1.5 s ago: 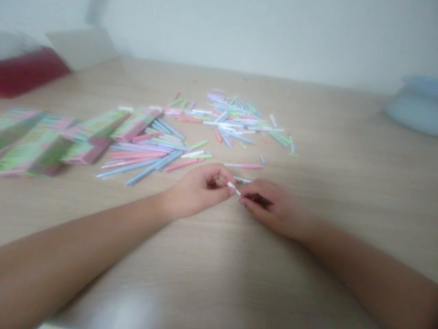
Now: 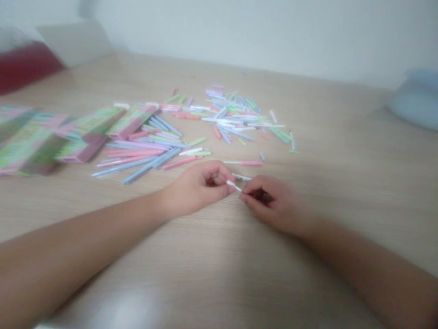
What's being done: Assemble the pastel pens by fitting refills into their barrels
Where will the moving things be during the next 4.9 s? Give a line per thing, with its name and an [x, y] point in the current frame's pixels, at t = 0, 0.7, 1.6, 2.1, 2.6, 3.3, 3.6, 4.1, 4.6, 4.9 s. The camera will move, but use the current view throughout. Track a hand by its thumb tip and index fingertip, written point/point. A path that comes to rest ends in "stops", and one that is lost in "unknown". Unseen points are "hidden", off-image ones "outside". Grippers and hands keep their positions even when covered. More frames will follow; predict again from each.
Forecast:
short white pen plunger: [234, 186] [233, 186] [233, 186] [233, 185] [233, 185] [235, 188] [237, 190] [238, 193] [238, 192] [239, 196]
left hand: [237, 189]/[230, 185] [235, 189]/[229, 187] [235, 190]/[228, 188] [235, 189]/[228, 187] [236, 188]/[228, 186] [237, 191]/[232, 189] [238, 194]/[234, 192] [239, 197]/[235, 196] [238, 192]/[241, 191] [237, 191]/[244, 195]
right hand: [244, 198]/[244, 198] [244, 197]/[244, 198] [244, 196]/[242, 196] [246, 195]/[242, 195] [247, 194]/[242, 193] [245, 193]/[240, 192] [243, 196]/[241, 195] [244, 200]/[245, 199] [245, 205]/[235, 197] [241, 211]/[229, 184]

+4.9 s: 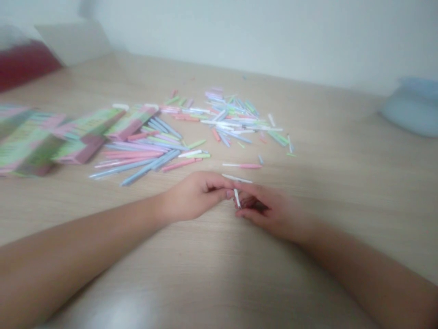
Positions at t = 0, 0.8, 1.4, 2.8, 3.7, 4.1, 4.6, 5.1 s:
short white pen plunger: [237, 198] [244, 186] [260, 172] [255, 185] hidden hidden hidden hidden
white upper pen barrel: [237, 178] [231, 178] [236, 183] [230, 186] [229, 191] [229, 185] [217, 202] [219, 206]
left hand: [235, 194]/[242, 197] [221, 180]/[227, 173] [228, 185]/[231, 182] [234, 193]/[239, 187] [235, 198]/[240, 193] [232, 191]/[236, 190] [230, 206]/[218, 210] [229, 211]/[225, 205]
right hand: [239, 214]/[228, 186] [243, 197]/[239, 180] [254, 182]/[255, 165] [254, 191]/[259, 184] [248, 198]/[241, 192] [248, 202]/[248, 193] [248, 194]/[246, 185] [244, 175]/[243, 163]

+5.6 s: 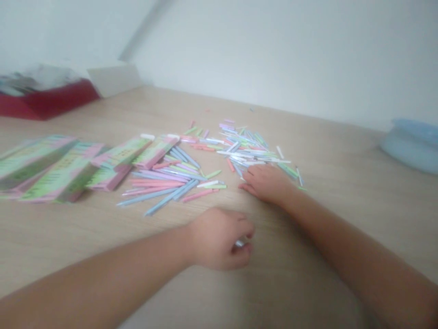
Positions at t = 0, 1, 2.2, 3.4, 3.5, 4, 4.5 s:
white upper pen barrel: [240, 243] [240, 244] [228, 203] [222, 193] stops
pink lower pen barrel: hidden hidden hidden [264, 208] [267, 215] [276, 209] [276, 206]
white ink refill: [247, 197] [245, 198] [246, 193] [246, 184] stops
left hand: [247, 250]/[245, 242] [248, 250]/[245, 245] [233, 200]/[233, 205] [230, 191]/[232, 195] stops
right hand: [242, 187]/[247, 181] [241, 200]/[254, 199] [257, 195]/[256, 188] [258, 207]/[255, 209] [259, 213]/[257, 215] [270, 208]/[268, 213] [254, 207]/[252, 194]

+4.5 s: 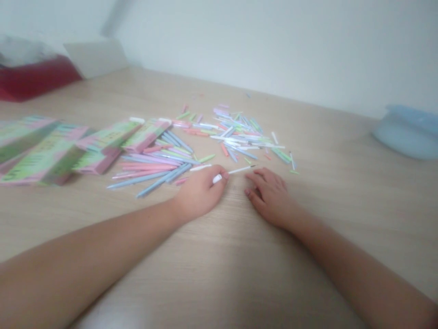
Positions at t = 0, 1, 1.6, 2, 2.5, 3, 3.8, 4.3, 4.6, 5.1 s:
small metal spring: hidden hidden hidden hidden hidden hidden [255, 241] [256, 240] [254, 231] [246, 223]
right hand: [248, 190]/[246, 178] [246, 198]/[238, 195] [250, 211]/[243, 209] [252, 207]/[248, 213] [238, 223]/[232, 226] [246, 223]/[231, 226] [258, 242]/[258, 236] [265, 241]/[276, 238] [257, 233]/[272, 231] [247, 224]/[265, 224]

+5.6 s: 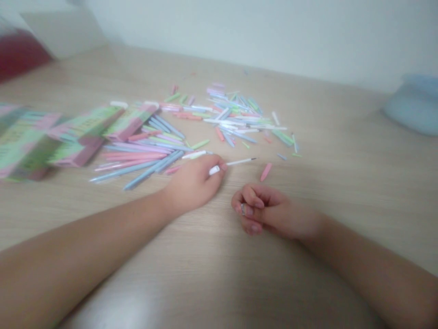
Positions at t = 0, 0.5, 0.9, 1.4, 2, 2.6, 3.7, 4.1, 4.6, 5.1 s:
white upper pen barrel: [214, 170] [214, 170] [214, 169] [214, 170] [202, 170] [206, 171] [207, 174] [207, 173] [208, 176] [210, 178]
white ink refill: [240, 162] [240, 162] [240, 161] [240, 162] [235, 178] [236, 173] [235, 178] stops
small metal spring: [243, 209] [242, 211] [241, 210] [242, 208] [251, 187] [255, 179] [251, 183] [250, 182] hidden hidden
left hand: [224, 167]/[222, 173] [224, 168]/[223, 172] [225, 168]/[223, 172] [224, 168]/[223, 173] [220, 176]/[220, 179] [218, 174]/[219, 176] [216, 176]/[217, 178] [216, 176]/[218, 177] [220, 177]/[220, 180] [224, 184]/[221, 179]
right hand: [243, 210]/[262, 209] [242, 212]/[264, 208] [243, 210]/[261, 206] [242, 209]/[253, 209] [245, 203]/[246, 198] [256, 188]/[254, 171] [253, 188]/[247, 170] [252, 188]/[247, 171] [248, 188]/[244, 178] [253, 179]/[248, 178]

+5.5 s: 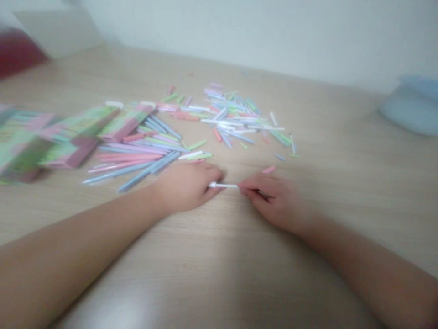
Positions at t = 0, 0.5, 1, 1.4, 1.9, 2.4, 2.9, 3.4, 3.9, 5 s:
white upper pen barrel: [213, 185] [216, 190] hidden hidden hidden hidden hidden hidden hidden [230, 195]
white ink refill: [227, 186] [224, 190] [236, 195] [241, 190] [240, 188] [239, 187] [240, 187] [238, 188] [238, 189] hidden
white lower pen barrel: hidden hidden hidden hidden hidden hidden [264, 182] [266, 191] [265, 193] [252, 200]
left hand: [224, 187]/[220, 183] [223, 193]/[219, 190] [231, 198]/[221, 197] [233, 192]/[221, 197] [233, 192]/[222, 197] [234, 191]/[222, 196] [233, 190]/[221, 196] [232, 191]/[220, 198] [232, 192]/[220, 198] [232, 200]/[233, 189]
right hand: [247, 188]/[238, 190] [240, 196]/[232, 200] [241, 205]/[235, 196] [252, 151]/[250, 147] [231, 129]/[229, 131] [230, 126]/[230, 126] [261, 182]/[268, 183] [260, 192]/[259, 189] [260, 196]/[259, 193] [252, 205]/[245, 202]

